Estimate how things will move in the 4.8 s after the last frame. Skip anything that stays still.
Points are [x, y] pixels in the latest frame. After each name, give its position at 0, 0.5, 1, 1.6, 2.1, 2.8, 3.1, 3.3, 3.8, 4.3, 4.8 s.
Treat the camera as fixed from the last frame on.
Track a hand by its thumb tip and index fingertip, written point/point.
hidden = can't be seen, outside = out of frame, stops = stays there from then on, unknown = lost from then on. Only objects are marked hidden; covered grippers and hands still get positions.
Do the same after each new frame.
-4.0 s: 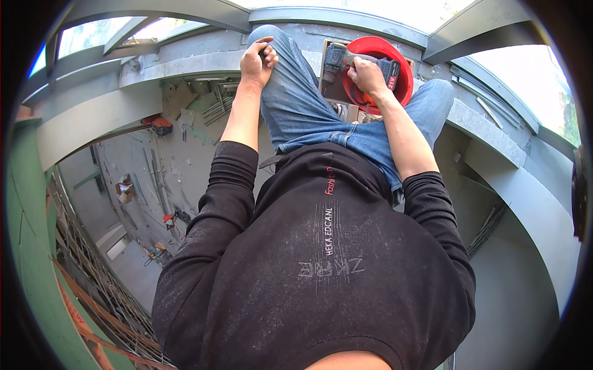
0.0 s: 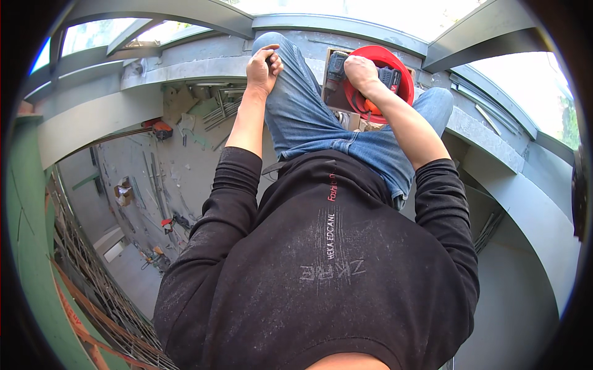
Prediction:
orange tape measure: [372, 106] [372, 106] [372, 106] [372, 106] [370, 94] [365, 71] [378, 72] [389, 59] [354, 24] [333, 32] [366, 36]
right hand: [350, 65]/[352, 66] [354, 70]/[359, 70] [409, 48]/[404, 50] [370, 76]/[366, 73] [352, 111]/[353, 110] [367, 64]/[355, 65] [378, 62]/[366, 61] [376, 64]/[373, 44] [320, 28]/[318, 26] [299, 32]/[305, 47] [335, 26]/[333, 32]

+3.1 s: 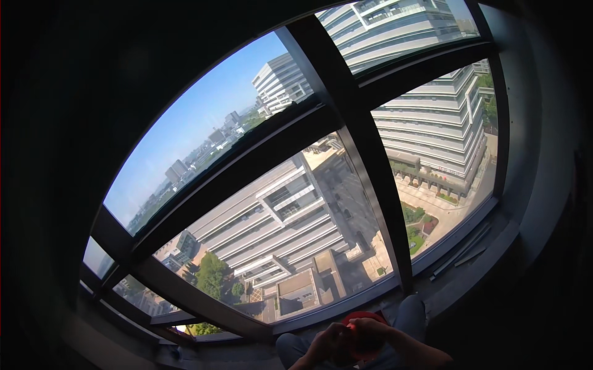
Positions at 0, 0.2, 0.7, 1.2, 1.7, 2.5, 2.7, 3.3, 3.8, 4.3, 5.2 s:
orange tape measure: [350, 328] [342, 319] [313, 315] [309, 323] [334, 315] [318, 206] [284, 152] [231, 94] [211, 62] [208, 51] [207, 28]
left hand: [347, 337]/[346, 329] [338, 328]/[337, 321] [305, 316]/[307, 306] [299, 326]/[299, 323] [254, 284]/[250, 280] [337, 318]/[339, 319] [349, 325]/[349, 328] [356, 329]/[355, 332] [357, 329]/[357, 332] [356, 324]/[357, 326] [350, 321]/[350, 324]
right hand: [354, 322]/[350, 327] [344, 325]/[339, 316] [305, 323]/[306, 322] [297, 329]/[306, 336] [319, 317]/[321, 321] [308, 170]/[304, 175] [272, 127]/[270, 131] [228, 88]/[227, 87] [200, 63]/[200, 59] [200, 50]/[196, 48] [195, 28]/[189, 26]

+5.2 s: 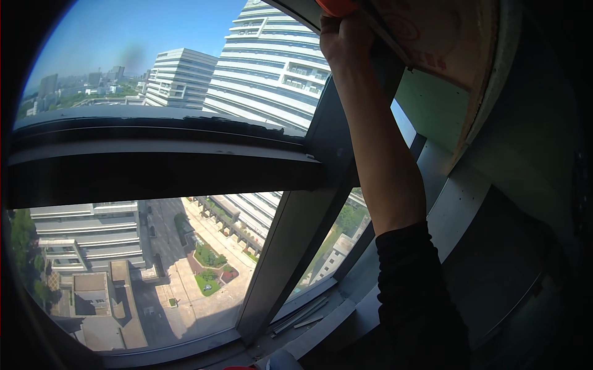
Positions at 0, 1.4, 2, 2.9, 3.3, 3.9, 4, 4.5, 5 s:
orange tape measure: [337, 6] [333, 150] hidden hidden hidden hidden hidden hidden hidden
left hand: [202, 367]/[200, 369] [213, 369]/outside [216, 369]/outside [222, 369]/outside [224, 369]/outside stops
right hand: outside [354, 111]/[338, 112] [416, 147]/[415, 141] [420, 94]/[424, 91] [421, 72]/[421, 67] [428, 62]/[428, 57] stops

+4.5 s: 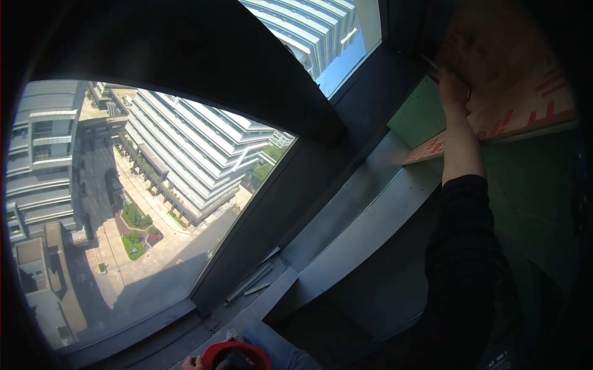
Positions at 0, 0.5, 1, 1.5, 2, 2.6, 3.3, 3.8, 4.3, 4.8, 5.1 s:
orange tape measure: hidden hidden hidden hidden [337, 278] outside outside outside outside outside outside
left hand: [199, 357]/[201, 361] [199, 358]/[201, 362] [197, 357]/[198, 361] [196, 357]/[197, 361] [192, 359]/[192, 362] outside outside outside outside outside outside
right hand: [446, 75]/[445, 73] [444, 74]/[444, 71] [445, 74]/[445, 72] [433, 76]/[434, 79] [341, 239]/[327, 239] [278, 367]/[258, 361] outside [212, 354]/[210, 364] [211, 359]/[206, 366] outside outside

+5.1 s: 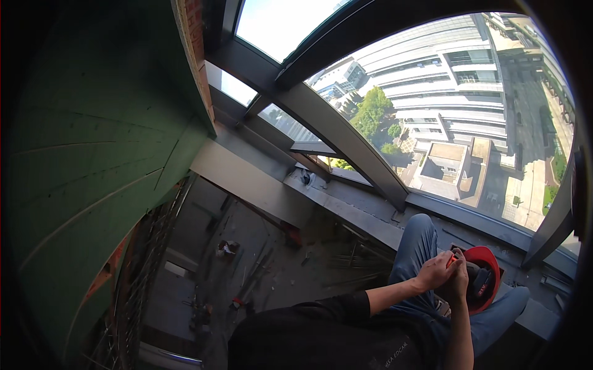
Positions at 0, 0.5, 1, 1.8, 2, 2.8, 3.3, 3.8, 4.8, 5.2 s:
orange tape measure: [451, 262] [454, 260] [453, 259] [448, 267] [451, 271] [450, 278] [452, 259] [447, 259] [441, 252] [442, 254]
left hand: [459, 259]/[451, 261] [465, 258]/[454, 256] [460, 266]/[447, 264] [457, 268]/[443, 275] [458, 273]/[443, 277] [458, 282]/[443, 278] [458, 267]/[438, 266] [457, 252]/[438, 259] [448, 244]/[433, 257] [447, 245]/[433, 257]
right hand: [462, 258]/[454, 250] [462, 258]/[454, 247] [461, 261]/[455, 258] [464, 262]/[451, 264] [467, 260]/[454, 268] [472, 262]/[465, 266] [476, 259]/[474, 260] [467, 268]/[471, 261] [474, 273]/[475, 266] [474, 274]/[475, 267]

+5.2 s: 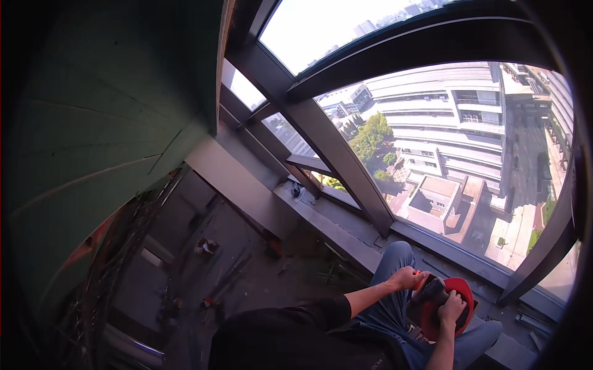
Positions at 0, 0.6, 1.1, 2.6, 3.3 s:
orange tape measure: [420, 281] [431, 280] stops
left hand: [426, 273]/[410, 283] [435, 278]/[419, 282] [432, 282]/[417, 286] [436, 286]/[425, 287] [429, 286]/[422, 283]

